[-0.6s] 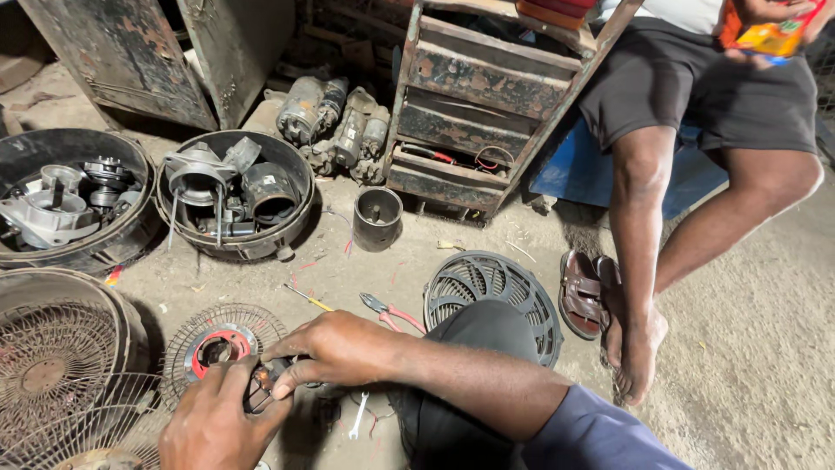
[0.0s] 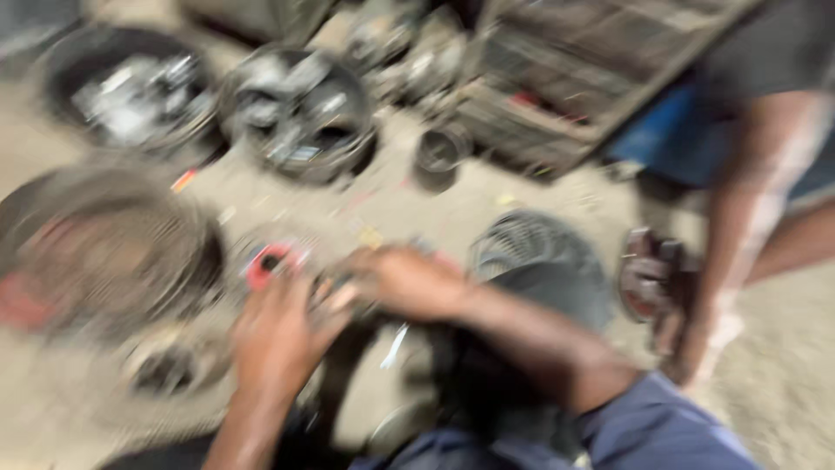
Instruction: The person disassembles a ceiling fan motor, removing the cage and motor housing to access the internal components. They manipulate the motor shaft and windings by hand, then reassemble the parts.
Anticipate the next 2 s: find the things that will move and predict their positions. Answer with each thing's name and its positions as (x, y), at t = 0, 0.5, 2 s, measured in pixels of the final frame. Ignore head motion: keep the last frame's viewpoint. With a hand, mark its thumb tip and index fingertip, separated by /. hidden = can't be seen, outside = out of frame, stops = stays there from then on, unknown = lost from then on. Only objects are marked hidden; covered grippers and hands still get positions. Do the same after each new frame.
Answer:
small motor armature with copper windings: (330, 291) (337, 285) (278, 244)
left hand: (342, 311)/(309, 290) (363, 298)/(314, 261) (308, 241)/(273, 231)
right hand: (352, 292)/(330, 272) (376, 291)/(356, 257) (465, 196)/(456, 180)

